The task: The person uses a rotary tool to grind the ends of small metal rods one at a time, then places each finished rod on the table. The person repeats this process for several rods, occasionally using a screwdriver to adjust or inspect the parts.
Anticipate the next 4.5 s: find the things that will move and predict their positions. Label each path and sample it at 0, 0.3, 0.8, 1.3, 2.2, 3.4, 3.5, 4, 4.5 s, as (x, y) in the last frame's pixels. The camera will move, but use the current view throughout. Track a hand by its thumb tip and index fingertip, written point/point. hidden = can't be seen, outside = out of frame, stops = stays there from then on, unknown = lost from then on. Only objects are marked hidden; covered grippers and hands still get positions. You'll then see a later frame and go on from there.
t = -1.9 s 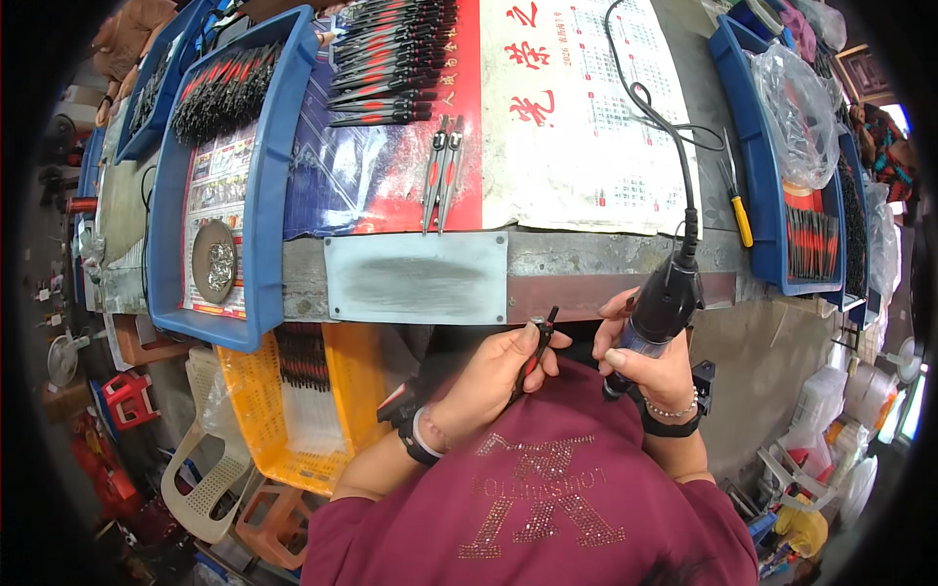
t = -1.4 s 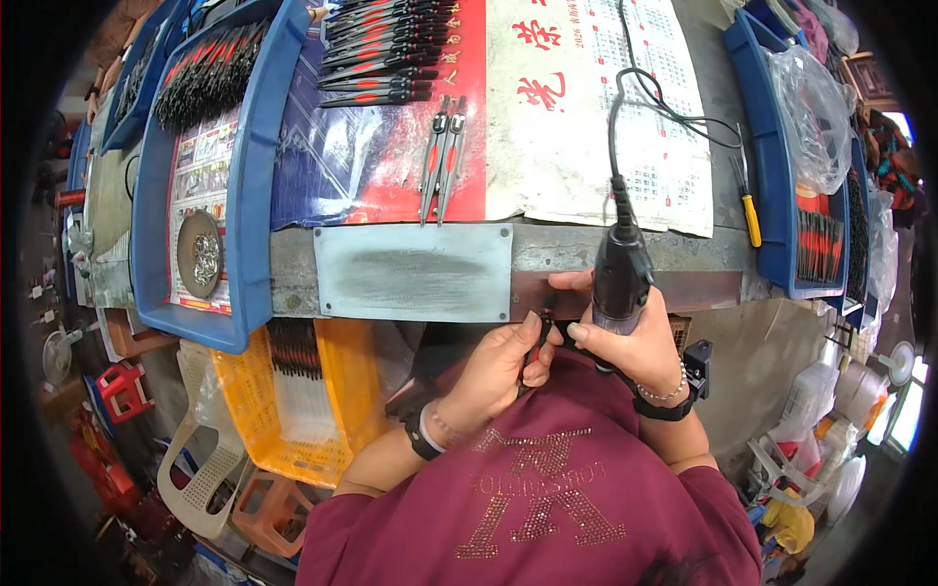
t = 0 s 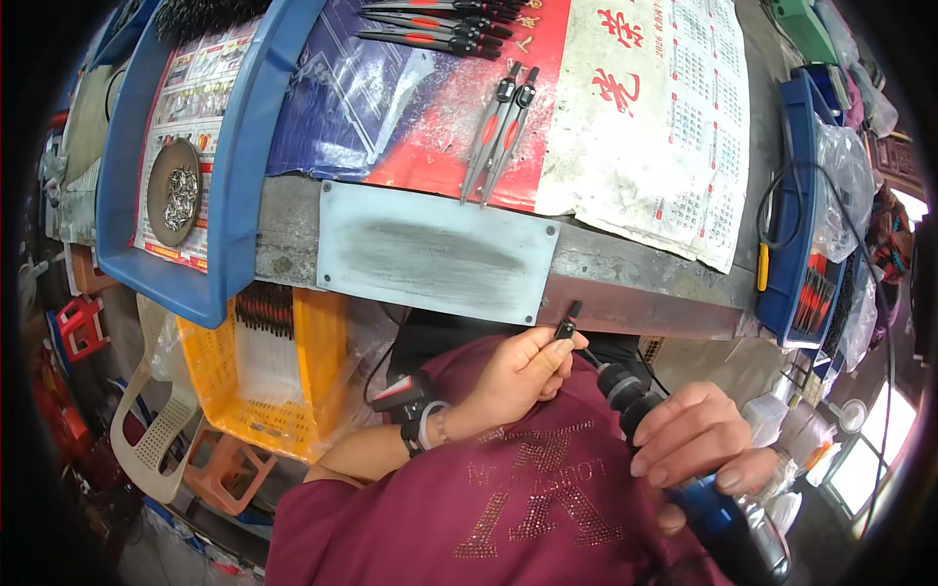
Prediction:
blue and black corded rotary tool: (706, 501) (677, 496) (672, 484) (668, 478) (692, 478) (746, 425) (759, 378) (688, 323) (720, 312)
grey and red drawing compass: (564, 330) (565, 331) (567, 333) (569, 338) (563, 333) (561, 328) (546, 355) (583, 363) (631, 350)
left hand: (565, 346)/(584, 342) (568, 344)/(586, 344) (568, 347)/(587, 346) (572, 351)/(584, 354) (568, 346)/(582, 351) (557, 326)/(581, 345) (540, 314)/(576, 344) (584, 365)/(581, 343) (607, 348)/(623, 325)
right hand: (643, 517)/(725, 474) (604, 511)/(685, 480) (600, 496)/(675, 458) (587, 483)/(655, 445) (618, 493)/(699, 442) (685, 460)/(753, 359) (711, 384)/(727, 295) (651, 374)/(621, 300) (690, 343)/(669, 283)

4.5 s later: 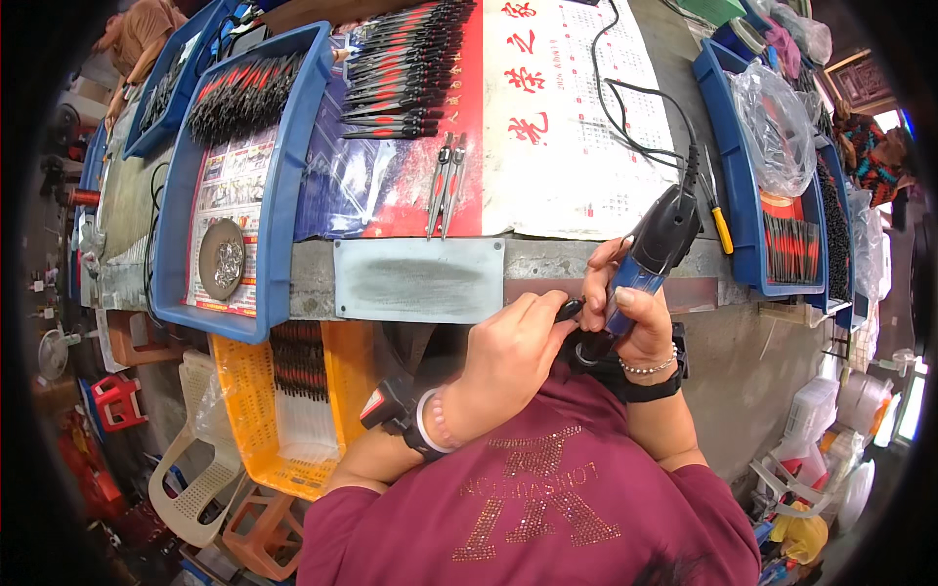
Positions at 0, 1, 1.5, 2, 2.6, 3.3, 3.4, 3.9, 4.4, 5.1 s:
blue and black corded rotary tool: (646, 264) (638, 263) (670, 265) (677, 286) (669, 289) (770, 413) (759, 449) (689, 476) (756, 435) (712, 388)
grey and red drawing compass: (566, 311) (570, 302) (455, 209) (421, 187) stops
left hand: (562, 325)/(566, 300) (557, 320)/(558, 296) (447, 226)/(451, 205) (424, 172)/(413, 170) (412, 175)/(410, 174) (384, 166)/(383, 162) (369, 154)/(370, 149) (414, 114)/(418, 96) (409, 118)/(414, 107) (480, 256)/(492, 212)
right hand: (622, 295)/(596, 257) (623, 276)/(594, 254) (651, 280)/(626, 249) (657, 303)/(635, 267) (652, 303)/(633, 266) (737, 482)/(766, 418) (769, 537)/(817, 497) (785, 556)/(788, 575) (755, 521)/(790, 501) (637, 428)/(670, 355)

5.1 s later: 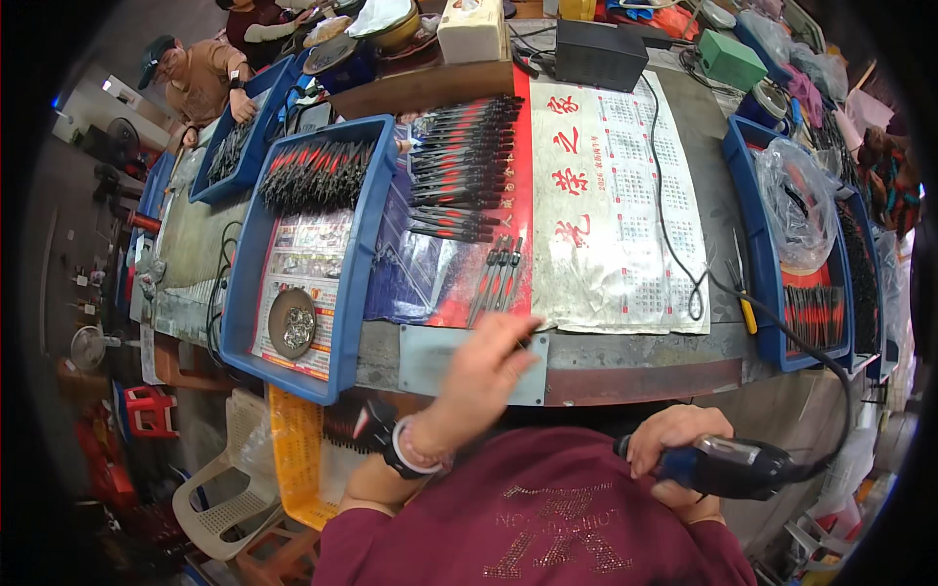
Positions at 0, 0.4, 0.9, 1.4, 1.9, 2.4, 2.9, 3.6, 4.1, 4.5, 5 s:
blue and black corded rotary tool: (703, 466) (694, 453) (647, 424) (616, 420) (610, 390) (634, 380) (608, 379) (671, 431) (615, 469) (614, 466) (595, 442)
grey and red drawing compass: (520, 343) (559, 420) (562, 430) (564, 423) (566, 420) (563, 429) (564, 417) (572, 412) stops
left hand: (526, 352)/(538, 317) (563, 433)/(573, 419) (559, 402)/(585, 416) (557, 402)/(578, 424) (563, 405)/(580, 423) (565, 406)/(584, 421) (560, 409)/(582, 422) (575, 420)/(592, 419) (577, 420)/(592, 419) stops
right hand: (641, 496)/(667, 440) (633, 473)/(652, 424) (603, 444)/(613, 406) (587, 450)/(589, 411) (587, 418)/(592, 389) (595, 412)/(599, 367) (584, 412)/(584, 379) (643, 472)/(678, 400) (576, 491)/(607, 452) (577, 489)/(606, 452) (568, 459)/(591, 426)

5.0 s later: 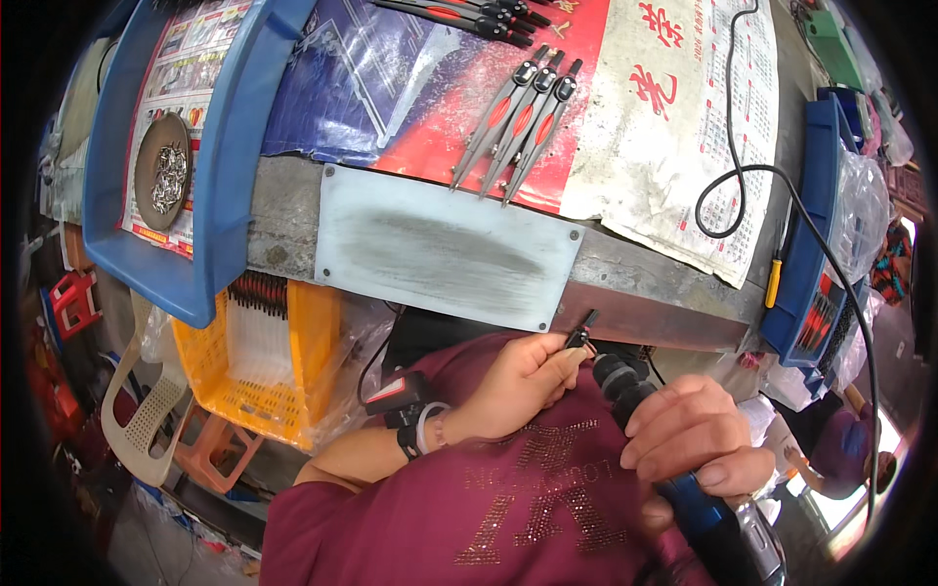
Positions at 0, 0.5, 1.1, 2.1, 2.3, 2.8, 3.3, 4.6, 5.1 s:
blue and black corded rotary tool: (695, 505) (703, 492) (692, 501) (697, 505) (698, 506) (698, 494) (719, 479) (735, 305) (742, 332)
grey and red drawing compass: (575, 340) (577, 342) (575, 343) (569, 338) (570, 338) (571, 342) (566, 334) (554, 301) (466, 204)
left hand: (579, 352)/(592, 362) (585, 354)/(585, 372) (580, 359)/(587, 367) (576, 351)/(589, 358) (575, 351)/(590, 360) (576, 357)/(590, 361) (575, 349)/(586, 355) (557, 248)/(594, 260) (474, 166)/(499, 146)
right hand: (639, 506)/(696, 479) (639, 511)/(718, 459) (611, 495)/(686, 464) (627, 514)/(706, 483) (632, 514)/(704, 485) (630, 497)/(702, 464) (644, 498)/(734, 448) (728, 303)/(707, 262) (727, 340)/(715, 292)

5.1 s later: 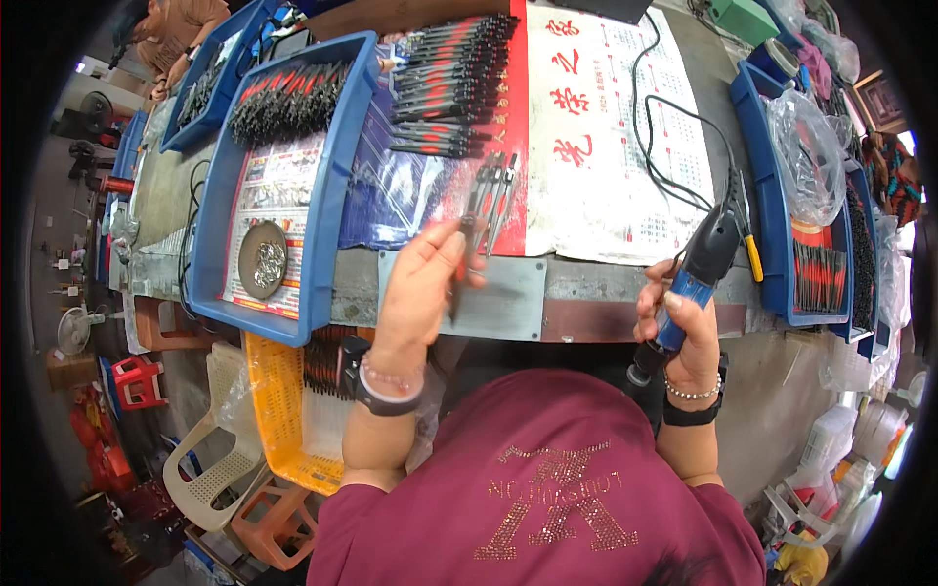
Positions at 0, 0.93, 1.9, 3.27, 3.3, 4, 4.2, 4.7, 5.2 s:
blue and black corded rotary tool: (690, 290) (691, 296) (682, 315) (671, 340) (672, 341) (662, 340) (657, 338) (618, 320) (628, 356)
grey and red drawing compass: (463, 261) (456, 208) stops
grey and red drawing compass: hidden hidden (398, 79) (422, 173) (423, 172) (550, 377) (556, 378) (557, 369) (562, 366)
left hand: (460, 235)/(477, 223) (448, 140)/(445, 132) (397, 83)/(396, 79) (437, 139)/(444, 146) (439, 135)/(445, 142) (559, 345)/(582, 363) (561, 347)/(583, 370) (551, 337)/(576, 360) (554, 342)/(579, 362)
right hand: (672, 299)/(657, 271) (666, 312)/(655, 282) (654, 333)/(645, 299) (634, 362)/(634, 325) (636, 361)/(637, 325) (622, 361)/(626, 327) (616, 361)/(623, 324) (584, 348)/(587, 307) (589, 388)/(591, 343)

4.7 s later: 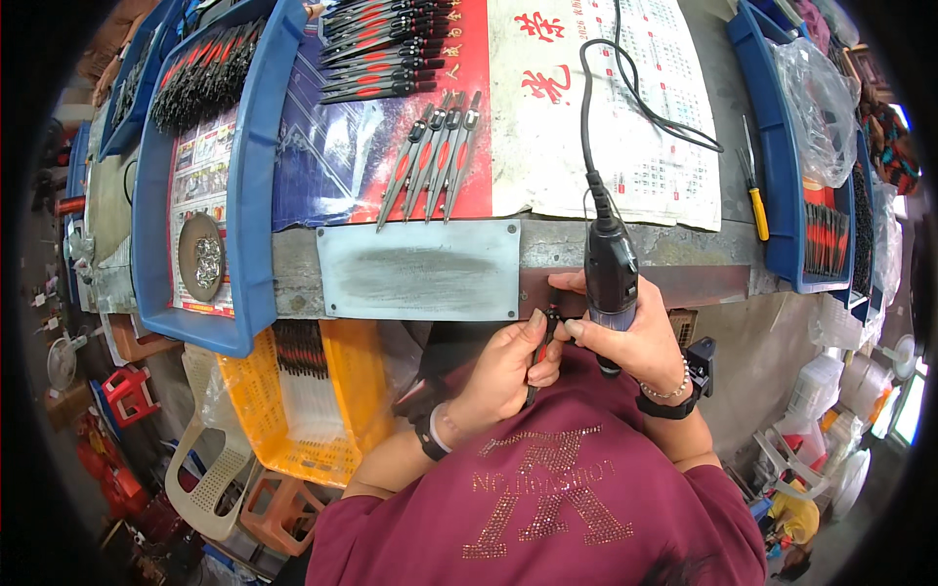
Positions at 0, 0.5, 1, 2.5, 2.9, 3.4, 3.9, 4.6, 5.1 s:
blue and black corded rotary tool: (611, 290) (624, 334) (709, 350) (624, 438) (612, 431) (657, 425) (656, 435) (660, 415) (719, 214)
grey and red drawing compass: (541, 349) (547, 344) (557, 325) (563, 328) (565, 331) (563, 327) (560, 326) (560, 327) (537, 353)
left hand: (531, 310)/(563, 334) (535, 314)/(566, 336) (550, 325)/(578, 335) (569, 341)/(585, 339) (570, 342)/(583, 346) (567, 339)/(583, 339) (566, 337)/(583, 341) (566, 339)/(582, 342) (538, 318)/(573, 327)
right hand: (572, 326)/(572, 274) (580, 373)/(579, 316) (626, 373)/(664, 291) (564, 459)/(614, 410) (554, 452)/(599, 400) (594, 458)/(668, 382) (592, 458)/(652, 396) (586, 433)/(642, 373) (657, 228)/(693, 183)

